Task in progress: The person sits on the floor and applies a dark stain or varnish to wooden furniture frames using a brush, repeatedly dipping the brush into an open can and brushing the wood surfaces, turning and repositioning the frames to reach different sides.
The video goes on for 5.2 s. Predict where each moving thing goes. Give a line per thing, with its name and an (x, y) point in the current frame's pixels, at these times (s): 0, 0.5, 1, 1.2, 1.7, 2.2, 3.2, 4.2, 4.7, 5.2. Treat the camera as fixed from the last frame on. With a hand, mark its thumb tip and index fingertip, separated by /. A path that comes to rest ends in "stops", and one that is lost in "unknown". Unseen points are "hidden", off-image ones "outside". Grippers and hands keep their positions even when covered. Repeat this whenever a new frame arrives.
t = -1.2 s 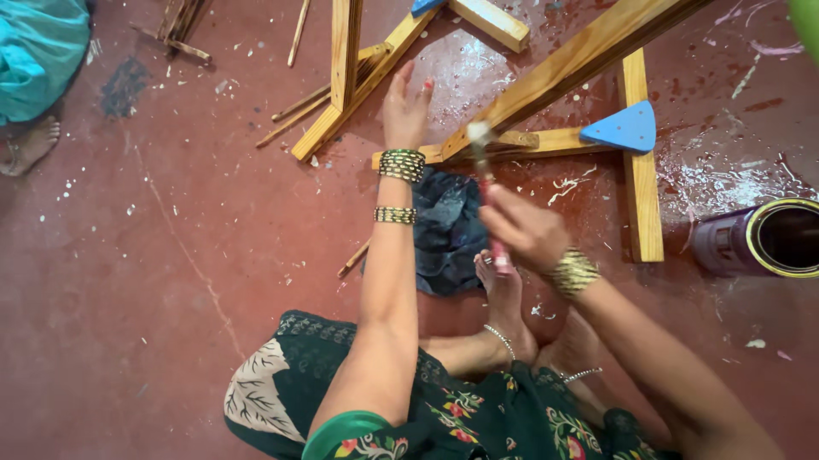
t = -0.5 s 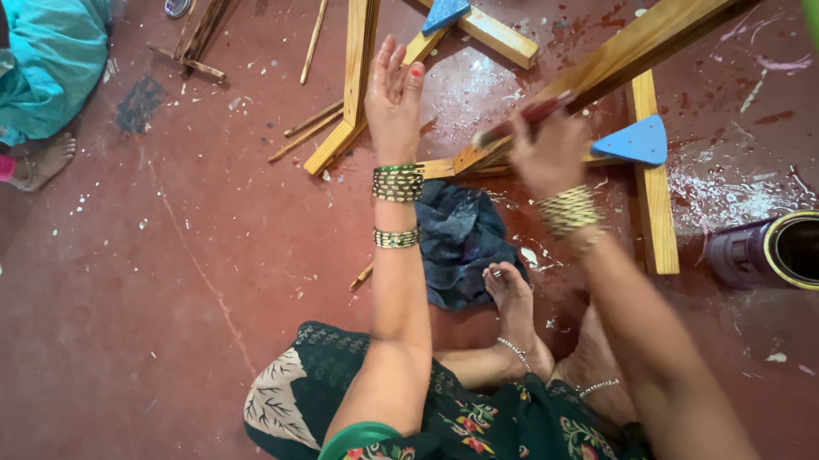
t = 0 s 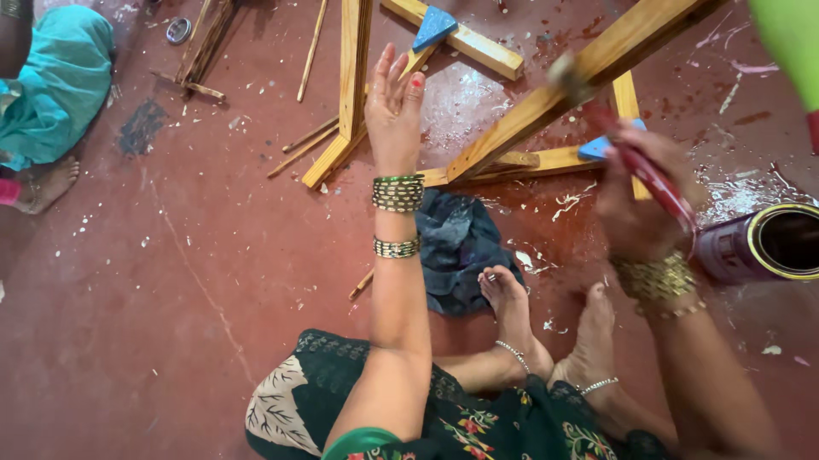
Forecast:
red-handled paintbrush: (630, 153) (543, 176) (670, 138) (695, 152) (616, 158) (505, 218) (715, 153) (795, 151) (593, 179) (622, 163)
wooden frame with blue triangular plate: (553, 157) (553, 157) (553, 157) (553, 157) (553, 157) (553, 157) (562, 152) (556, 143) (554, 136) (547, 134)
left hand: (419, 78)/(389, 46) (453, 79)/(421, 38) (472, 83)/(438, 38) (470, 82)/(436, 37) (475, 78)/(438, 28) (467, 82)/(432, 42) (516, 140)/(501, 115) (536, 123)/(505, 108) (531, 125)/(499, 112) (527, 122)/(495, 110)
right hand: (609, 148)/(622, 137) (550, 195)/(546, 177) (653, 164)/(666, 155) (680, 157)/(694, 150) (593, 200)/(615, 178) (513, 228)/(514, 214) (705, 153)/(724, 150) (784, 149)/(806, 151) (591, 186)/(595, 173) (607, 173)/(616, 155)

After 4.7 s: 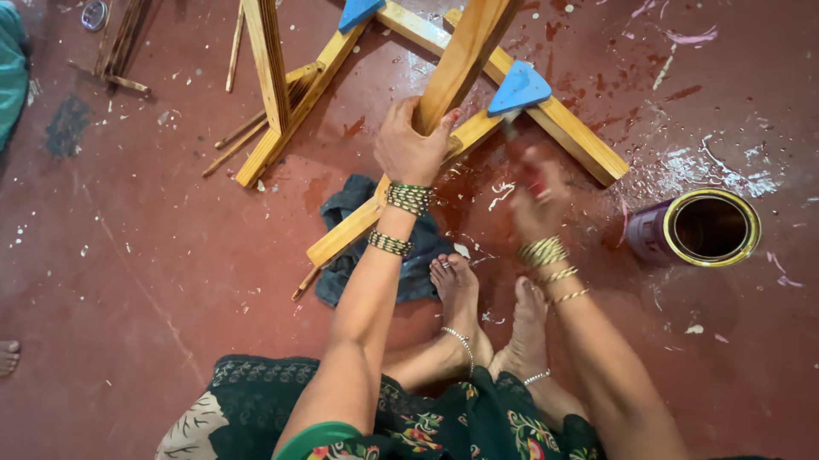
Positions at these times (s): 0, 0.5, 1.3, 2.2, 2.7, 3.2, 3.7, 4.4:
red-handled paintbrush: (527, 166) (555, 148) (604, 110) (604, 121) (482, 174) (632, 99) (594, 117) (672, 130)
right hand: (526, 173)/(529, 160) (542, 158)/(548, 139) (600, 104)/(611, 103) (609, 111)/(622, 106) (484, 174)/(485, 158) (627, 99)/(633, 96) (585, 122)/(589, 114) (662, 133)/(677, 127)

